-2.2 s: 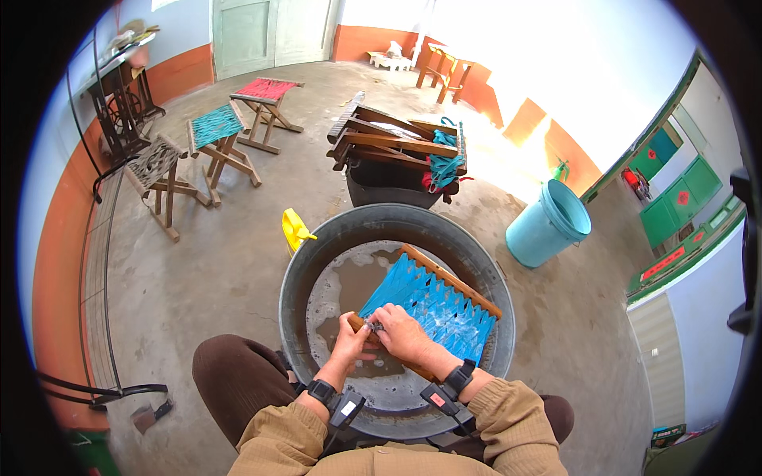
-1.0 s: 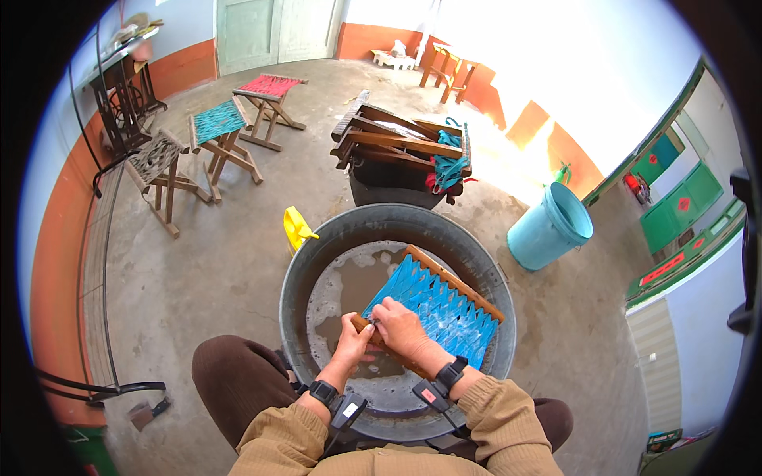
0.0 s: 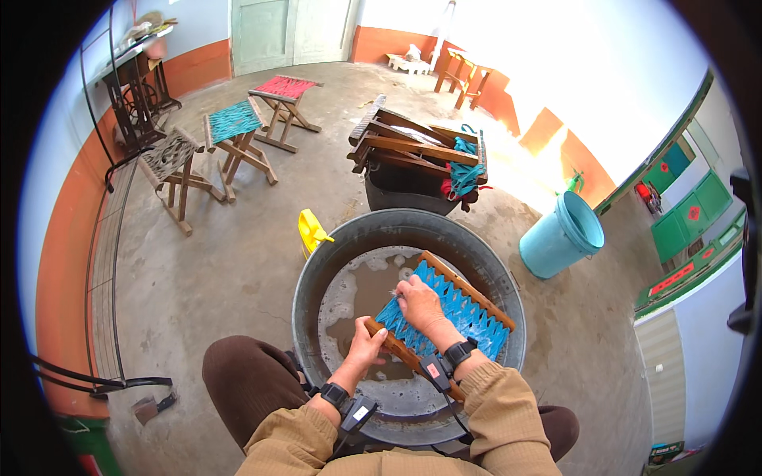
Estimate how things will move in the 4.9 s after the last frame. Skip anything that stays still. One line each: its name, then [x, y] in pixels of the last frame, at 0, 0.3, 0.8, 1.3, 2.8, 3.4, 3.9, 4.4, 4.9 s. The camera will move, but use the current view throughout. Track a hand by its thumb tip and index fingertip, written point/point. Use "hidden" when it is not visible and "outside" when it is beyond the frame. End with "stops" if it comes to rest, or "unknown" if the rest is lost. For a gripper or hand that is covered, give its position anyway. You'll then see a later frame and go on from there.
steel wool scrubber: [401, 295] [393, 298] [370, 313] [381, 309] [388, 307] [399, 300] [395, 313] [422, 299] [415, 304]
right hand: [398, 297]/[399, 293] [391, 303]/[391, 298] [375, 315]/[373, 310] [384, 307]/[383, 303] [393, 315]/[390, 309] [402, 307]/[401, 299] [403, 312]/[404, 305] [422, 302]/[423, 298] [414, 310]/[415, 308]

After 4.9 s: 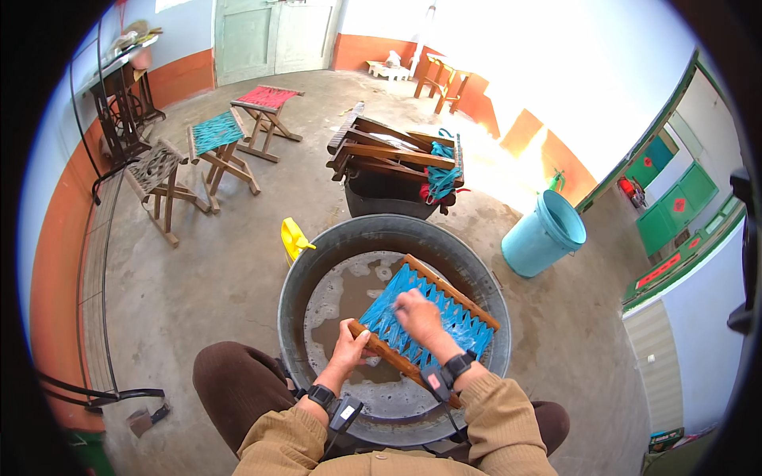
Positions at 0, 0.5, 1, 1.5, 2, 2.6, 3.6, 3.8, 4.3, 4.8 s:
wooden folding stool with blue woven seat: [427, 324] [428, 323] [427, 324] [429, 322] [432, 319] [428, 330] [437, 316] [422, 314] [420, 302] [419, 288]
steel wool scrubber: [398, 307] [372, 327] [390, 304] [385, 299] [367, 314] [386, 356] hidden hidden [474, 326] [426, 334]
left hand: [368, 333]/[356, 323] [367, 331]/[355, 322] [369, 332]/[356, 321] [369, 329]/[357, 319] [370, 329]/[358, 320] [365, 335]/[355, 328] [383, 286]/[380, 271] [362, 300]/[353, 294] [388, 341]/[385, 341] [382, 339]/[384, 339]
right hand: [397, 313]/[397, 311] [381, 327]/[380, 325] [390, 307]/[390, 304] [383, 303]/[383, 298] [370, 314]/[367, 311] [381, 379]/[382, 350] [455, 376]/[457, 371] [454, 362]/[454, 357] [469, 327]/[478, 317] [421, 338]/[428, 321]

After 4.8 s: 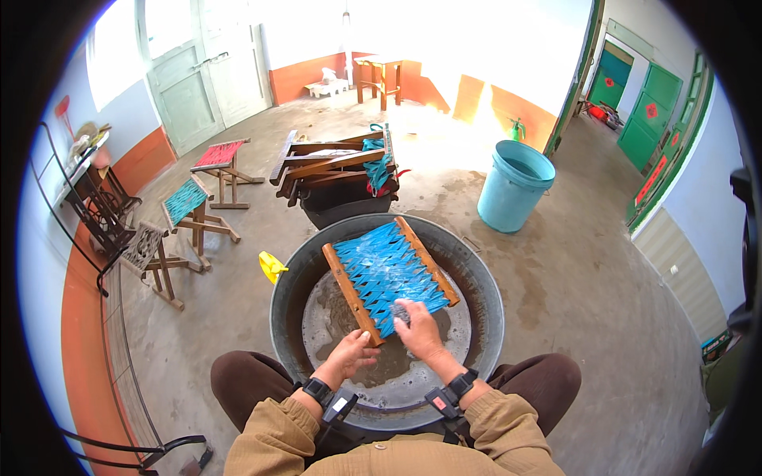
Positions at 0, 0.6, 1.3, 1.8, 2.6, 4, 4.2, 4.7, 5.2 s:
steel wool scrubber: [401, 314] [382, 325] [389, 315] [378, 330] [389, 321] [390, 308] [417, 294] [388, 308] [373, 315]
right hand: [397, 319]/[399, 301] [381, 328]/[385, 324] [387, 319]/[390, 316] [381, 327]/[384, 324] [390, 321]/[392, 319] [391, 312]/[393, 309] [409, 297]/[412, 296] [388, 310]/[390, 308] [378, 316]/[380, 313]

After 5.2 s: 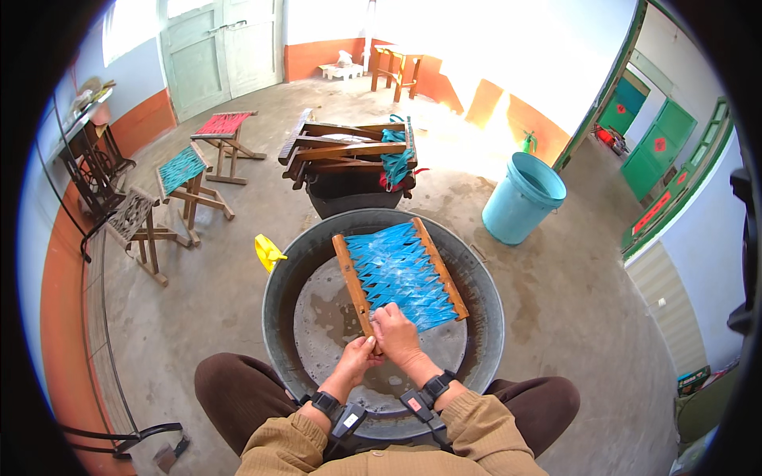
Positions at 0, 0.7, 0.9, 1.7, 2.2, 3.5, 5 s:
steel wool scrubber: [375, 318] [385, 303] [399, 301] [403, 301] [402, 301] [379, 315] [356, 333]
right hand: [380, 319]/[383, 317] [387, 308]/[389, 305] [390, 306]/[394, 305] [393, 306]/[396, 305] [391, 307]/[394, 306] [383, 315]/[387, 313] [395, 309]/[398, 308]

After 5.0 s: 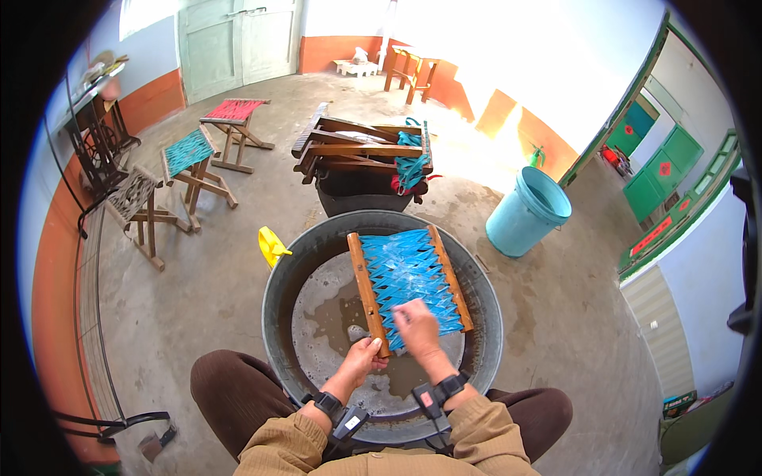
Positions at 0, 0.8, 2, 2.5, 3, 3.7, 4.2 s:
wooden folding stool with blue woven seat: [410, 286] [411, 285] [407, 306] stops
steel wool scrubber: [356, 334] [428, 314] [401, 327] [398, 332] [407, 321] [412, 322] [409, 311]
left hand: [378, 338]/[385, 344] [385, 329]/[375, 316] [387, 349]/[382, 343] stops
right hand: [399, 314]/[401, 313] [422, 313]/[426, 310] [399, 332]/[402, 323] [396, 334]/[398, 327] [405, 327]/[406, 320] [406, 331]/[409, 325] [399, 319]/[402, 312]

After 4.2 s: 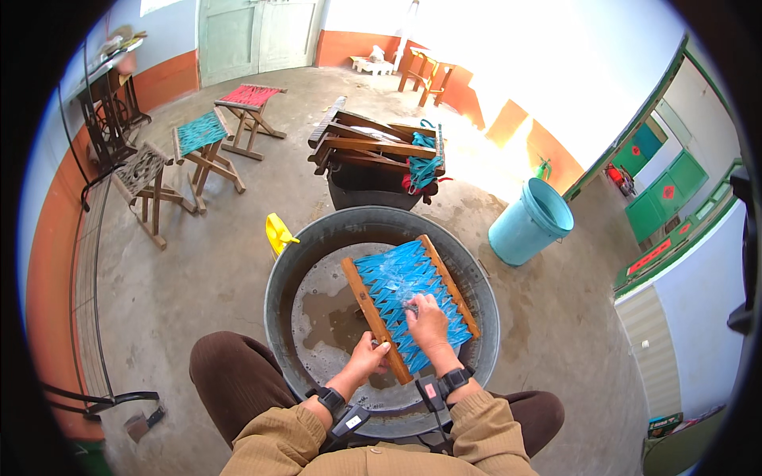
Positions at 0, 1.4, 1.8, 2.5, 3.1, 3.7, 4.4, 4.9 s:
steel wool scrubber: [411, 308] [397, 307] [393, 310] [423, 306] [393, 317] [417, 309] [425, 312] [426, 308]
right hand: [401, 315]/[404, 308] [395, 312]/[398, 306] [389, 315]/[392, 309] [414, 309]/[418, 303] [396, 320]/[399, 313] [409, 315]/[414, 308] [421, 316]/[425, 309] [420, 311]/[424, 305]

